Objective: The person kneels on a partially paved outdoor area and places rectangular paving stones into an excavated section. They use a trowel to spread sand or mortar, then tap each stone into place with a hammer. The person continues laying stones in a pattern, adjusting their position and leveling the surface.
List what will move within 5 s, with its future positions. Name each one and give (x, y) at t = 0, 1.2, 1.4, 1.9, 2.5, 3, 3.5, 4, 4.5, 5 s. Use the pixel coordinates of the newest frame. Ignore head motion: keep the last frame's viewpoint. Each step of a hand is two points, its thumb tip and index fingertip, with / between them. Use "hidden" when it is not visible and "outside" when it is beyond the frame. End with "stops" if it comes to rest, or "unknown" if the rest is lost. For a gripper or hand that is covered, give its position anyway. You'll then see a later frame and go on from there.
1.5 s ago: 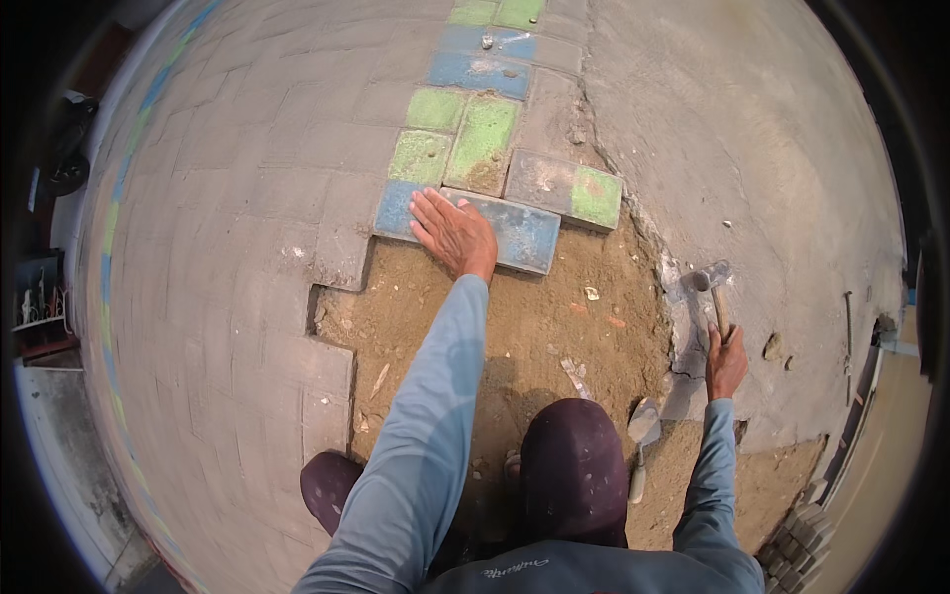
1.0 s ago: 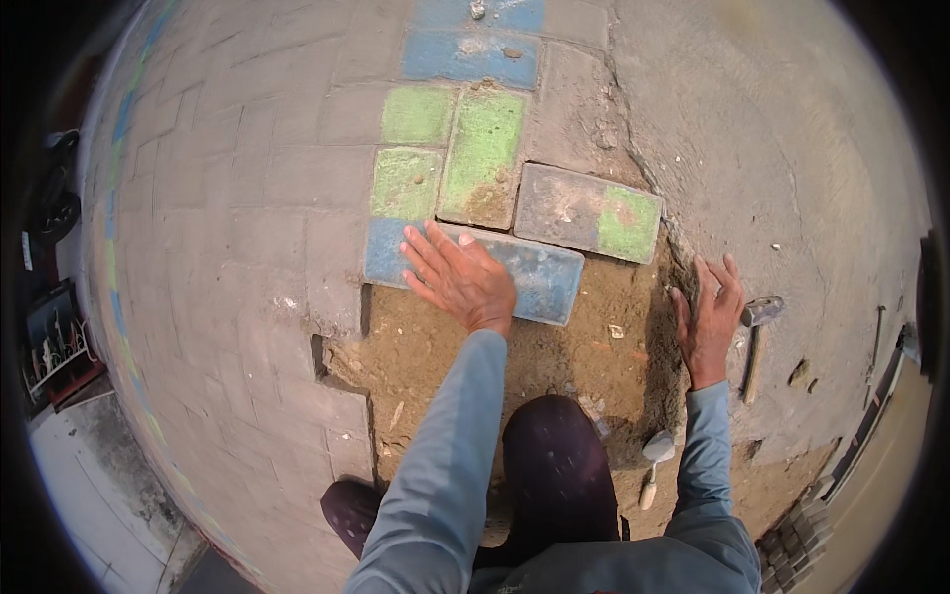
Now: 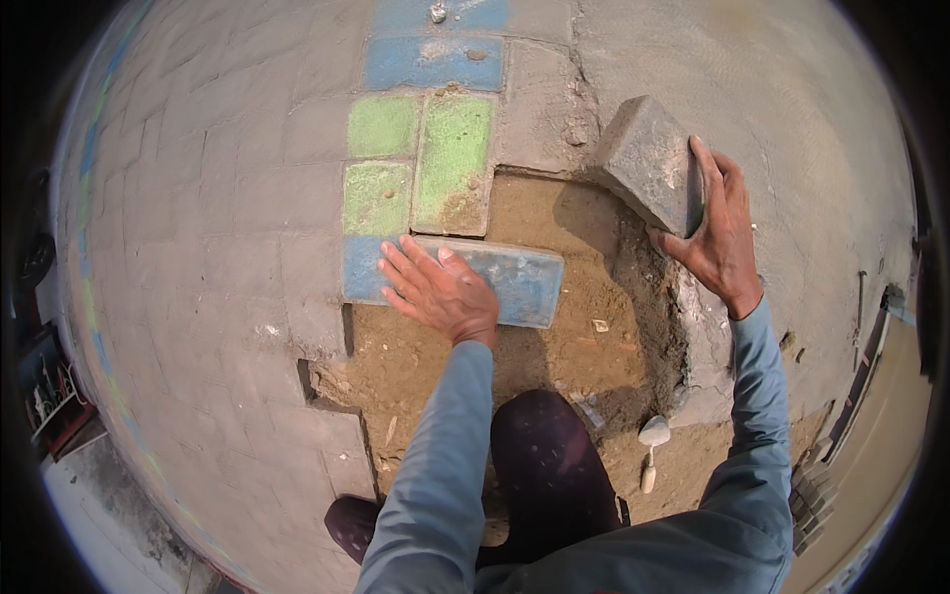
pointed trowel with wooden handle: (653, 445) (653, 445) (654, 448) (666, 424) (596, 215) (658, 207) (585, 206) (569, 191) (645, 202) (644, 187)
grey and green paving stone: (652, 166) (715, 174) stops
right hand: (665, 235)/(691, 146) (741, 369)/(752, 360) (644, 470)/(662, 462) (661, 454)/(669, 465) (645, 303)/(630, 262) (700, 287)/(691, 253) (651, 283)/(627, 244) (640, 254)/(622, 231) (678, 280)/(674, 253) (681, 263)/(670, 240)

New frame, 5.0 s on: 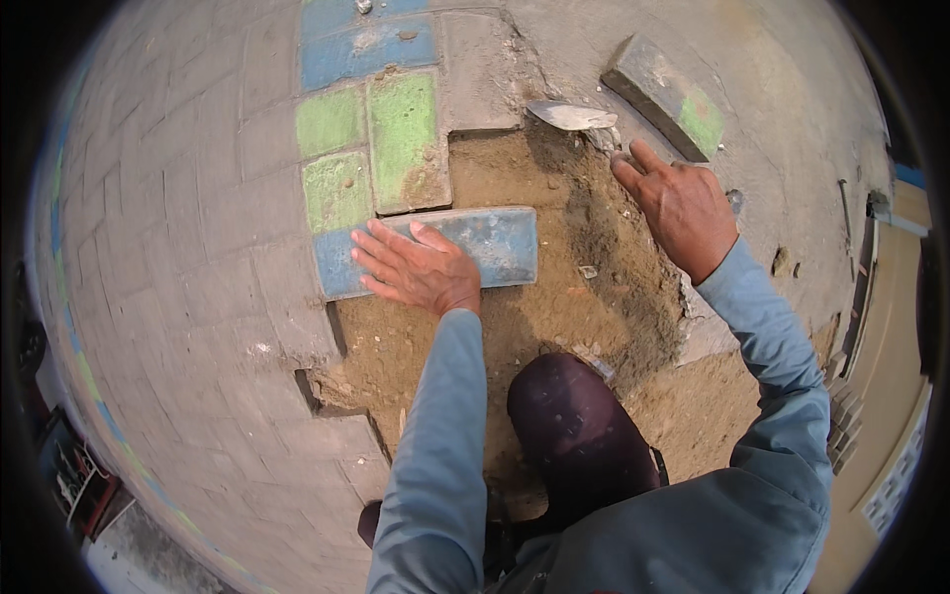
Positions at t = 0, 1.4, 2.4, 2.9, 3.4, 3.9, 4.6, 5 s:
pointed trowel with wooden handle: (588, 119) (656, 218) (562, 194) (522, 160) (537, 167) (551, 198) (516, 185) (568, 209)
right hand: (646, 186)/(628, 165) (659, 289)/(674, 272) (581, 265)/(591, 255) (580, 214)/(571, 190) (589, 227)/(589, 202) (588, 255)/(590, 229) (579, 236)/(577, 209) (614, 270)/(622, 246)

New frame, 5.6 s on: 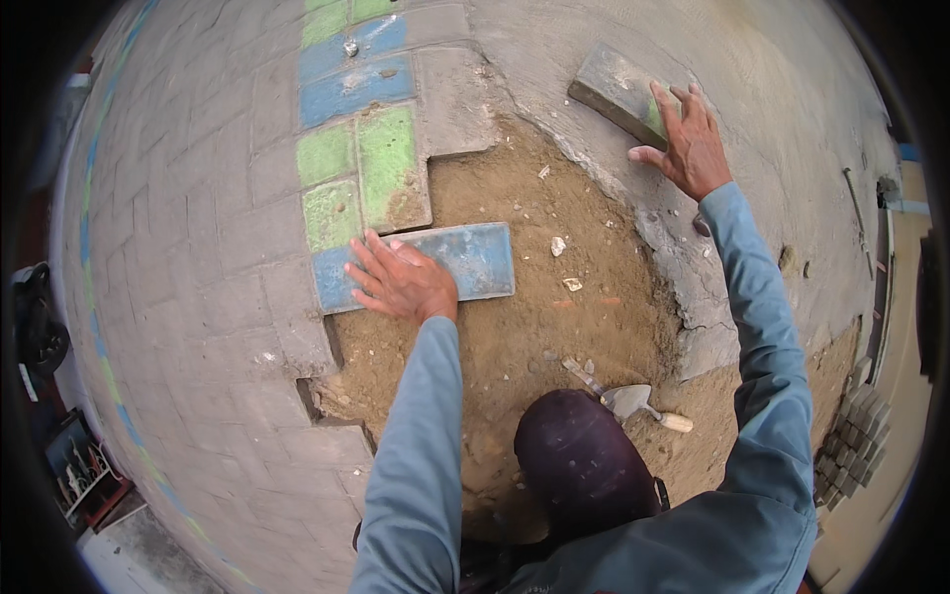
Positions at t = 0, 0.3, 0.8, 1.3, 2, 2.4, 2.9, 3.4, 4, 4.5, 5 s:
grey and green paving stone: (629, 98) (619, 99) (499, 136) (486, 173) (488, 172) (489, 181) (491, 177) (490, 180) (488, 181) (500, 182) (500, 182)
right hand: (633, 152)/(657, 85) (606, 113)/(618, 49) (521, 186)/(469, 97) (497, 222)/(450, 142) (494, 223)/(454, 147) (470, 226)/(459, 180) (499, 189)/(498, 165) (544, 186)/(527, 162) (543, 183)/(524, 162) (578, 253)/(573, 225) (655, 422)/(667, 398)

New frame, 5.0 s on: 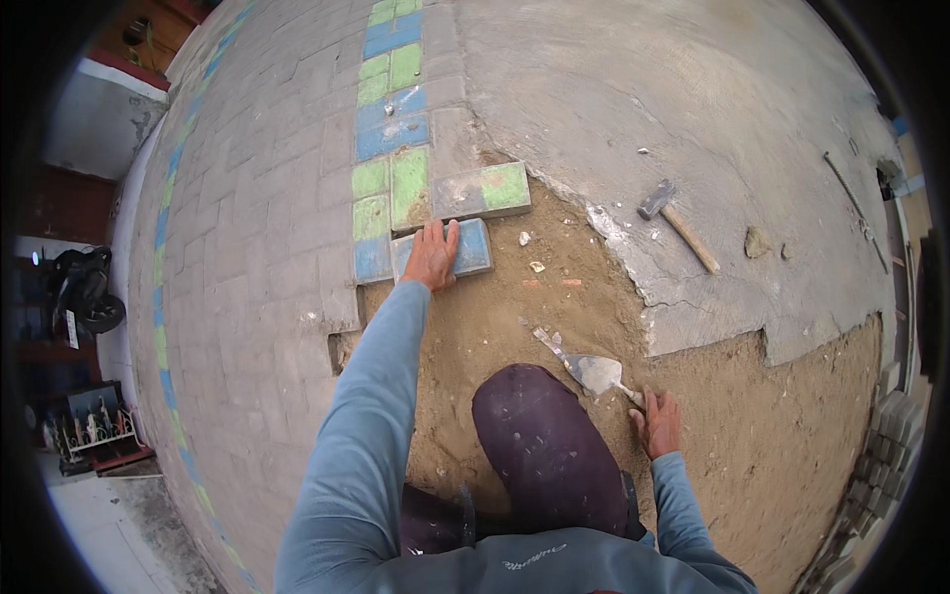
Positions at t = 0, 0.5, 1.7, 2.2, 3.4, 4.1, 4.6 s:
small sledge hammer with wooden handle: (674, 221) (675, 221) (655, 218) (552, 163) (516, 150) (546, 170) (533, 167)
grey and green paving stone: (482, 192) (482, 192) (461, 278) stops
blue paving stone: (442, 254) (465, 348) stops
left hand: (450, 280)/(452, 223) (464, 319)/(455, 274) (482, 302)/(462, 246) stops
right hand: (640, 414)/(651, 389) (681, 258)/(689, 230) (662, 240)/(664, 254) (557, 186)/(578, 190) (517, 175)/(536, 178) (550, 192)/(569, 194) (533, 189)/(551, 183)

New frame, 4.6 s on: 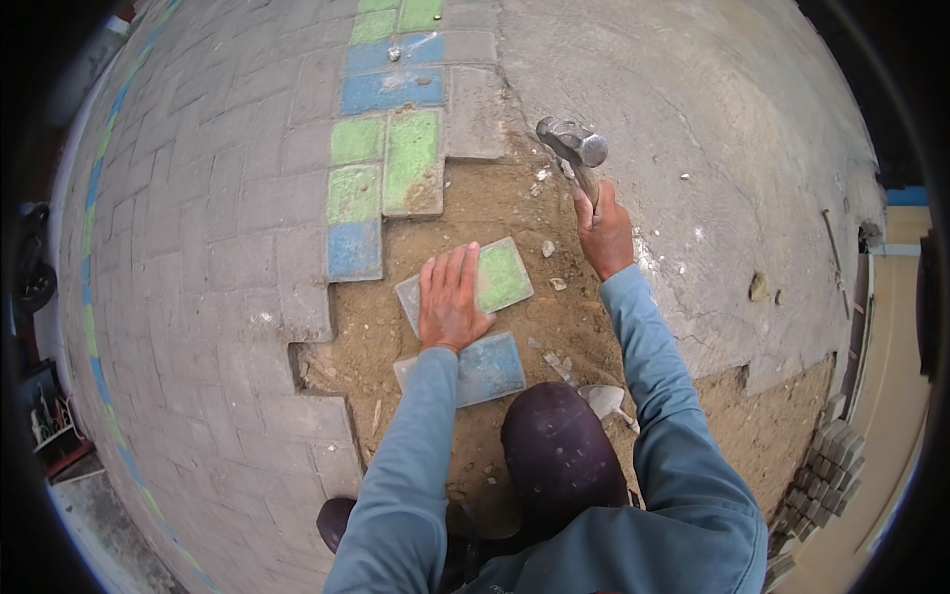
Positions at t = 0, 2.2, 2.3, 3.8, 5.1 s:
small sledge hammer with wooden handle: (582, 169) (685, 220) (685, 220) (675, 203) (691, 209)
grey and green paving stone: (465, 287) (471, 285) (471, 285) (513, 179) (505, 183)
left hand: (487, 310)/(473, 245) (486, 312)/(475, 245) (487, 312)/(476, 245) (503, 218)/(525, 144) (482, 234)/(475, 185)
right hand: (573, 194)/(593, 191) (552, 233)/(549, 216) (549, 225)/(546, 208) (661, 208)/(686, 211) (683, 229)/(694, 234)

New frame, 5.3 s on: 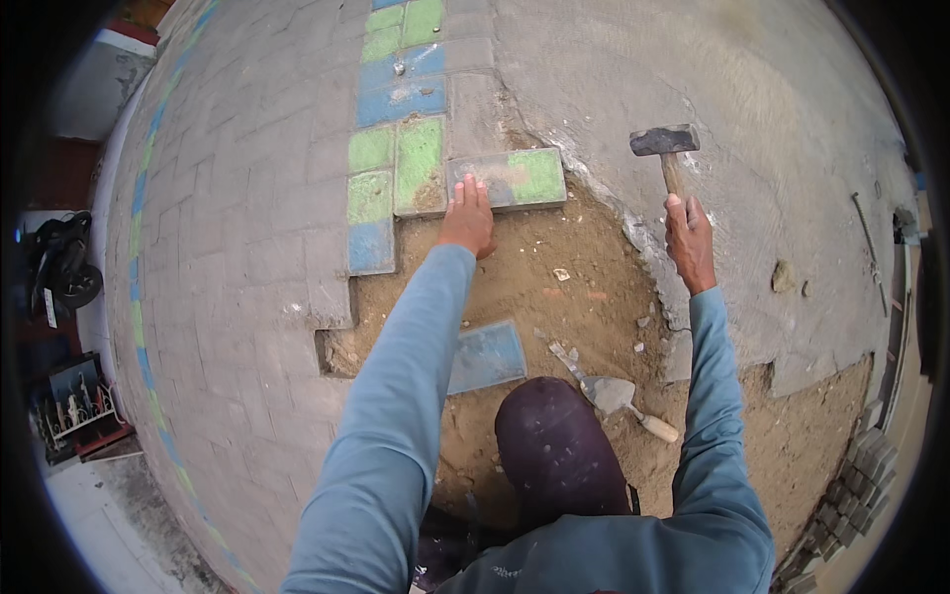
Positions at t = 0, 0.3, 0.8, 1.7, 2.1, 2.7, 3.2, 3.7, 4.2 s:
small sledge hammer with wooden handle: (671, 171) (552, 154) (516, 142) (550, 158) (534, 274) (548, 238) (503, 235) (553, 229) (671, 179)
right hand: (667, 199)/(675, 212) (567, 176)/(587, 177) (529, 168)/(552, 170) (561, 183)/(580, 187) (565, 269)/(571, 255) (570, 255)/(576, 237) (535, 254)/(544, 235) (566, 248)/(579, 230) (672, 202)/(686, 198)

